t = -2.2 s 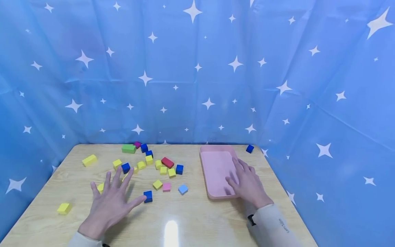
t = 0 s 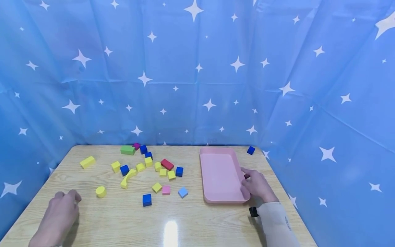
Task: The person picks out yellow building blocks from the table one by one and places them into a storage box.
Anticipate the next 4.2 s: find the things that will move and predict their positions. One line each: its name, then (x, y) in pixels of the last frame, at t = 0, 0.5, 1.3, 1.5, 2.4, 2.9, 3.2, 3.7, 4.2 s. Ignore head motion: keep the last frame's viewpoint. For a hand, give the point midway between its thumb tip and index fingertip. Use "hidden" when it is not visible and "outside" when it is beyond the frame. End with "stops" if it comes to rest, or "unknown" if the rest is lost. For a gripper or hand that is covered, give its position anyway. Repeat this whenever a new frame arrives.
yellow cube block: hidden (84, 190) (122, 180) (132, 179) (184, 182) (206, 186) (210, 188) (211, 191) (210, 192)
left hand: (79, 205) (90, 190) (129, 180) (140, 179) (193, 182) (214, 188) (218, 190) stops

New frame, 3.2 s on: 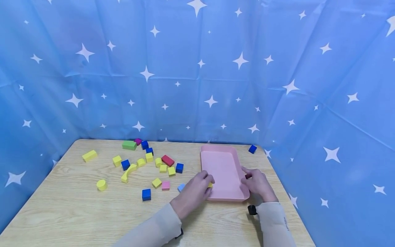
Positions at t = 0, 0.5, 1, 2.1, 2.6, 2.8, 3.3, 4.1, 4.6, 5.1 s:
yellow cylinder block: (101, 185) (101, 185) (101, 185) (101, 185) (101, 185) (101, 185) (101, 185) (103, 184) (103, 182) (110, 177)
left hand: (218, 187) (220, 189) (218, 188) (171, 180) (143, 176) (135, 175) (117, 178) (113, 183) (114, 182) (121, 176)

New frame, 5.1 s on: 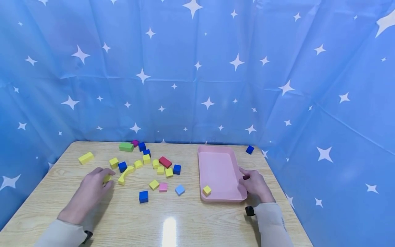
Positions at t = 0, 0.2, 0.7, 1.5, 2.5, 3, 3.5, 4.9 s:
yellow cylinder block: (107, 179) (113, 176) (134, 170) (169, 169) (216, 178) hidden hidden (232, 195)
left hand: (118, 179) (125, 177) (145, 171) (177, 170) (223, 179) (242, 185) (243, 188) (214, 178)

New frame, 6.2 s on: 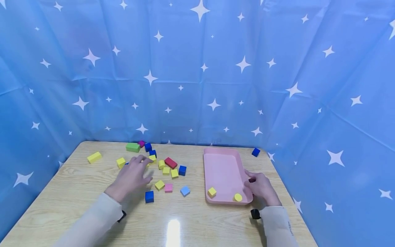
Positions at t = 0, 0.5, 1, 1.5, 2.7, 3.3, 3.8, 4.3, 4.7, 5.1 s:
yellow arch block: (132, 175) (132, 175) (132, 175) (135, 175) (138, 173) (149, 170) (163, 170) (175, 172) (181, 174) (189, 176)
left hand: (157, 170) (146, 176) (144, 178) (144, 178) (146, 175) (157, 171) (171, 171) (183, 172) (189, 174) (198, 174)

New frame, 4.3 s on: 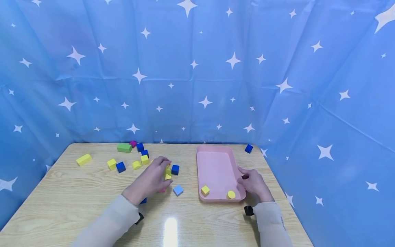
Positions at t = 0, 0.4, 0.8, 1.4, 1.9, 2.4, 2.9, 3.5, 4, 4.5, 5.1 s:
yellow arch block: (167, 172) (172, 173) (181, 175) (192, 177) (202, 179) (210, 183) (217, 186) stops
left hand: (175, 172) (182, 173) (191, 173) (201, 174) (211, 177) (220, 180) (226, 184) (228, 186) (221, 183) (201, 178) (169, 168)

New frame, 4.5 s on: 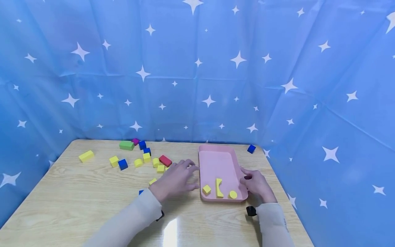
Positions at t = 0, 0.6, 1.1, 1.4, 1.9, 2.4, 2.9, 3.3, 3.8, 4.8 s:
small yellow block: (156, 163) (156, 163) (156, 163) (156, 163) (156, 163) (156, 162) (159, 162) (165, 162) (176, 162) (204, 167)
left hand: (204, 177) (172, 166) (165, 163) (165, 164) (162, 167) (162, 166) (166, 163) (171, 164) (183, 165) (210, 170)

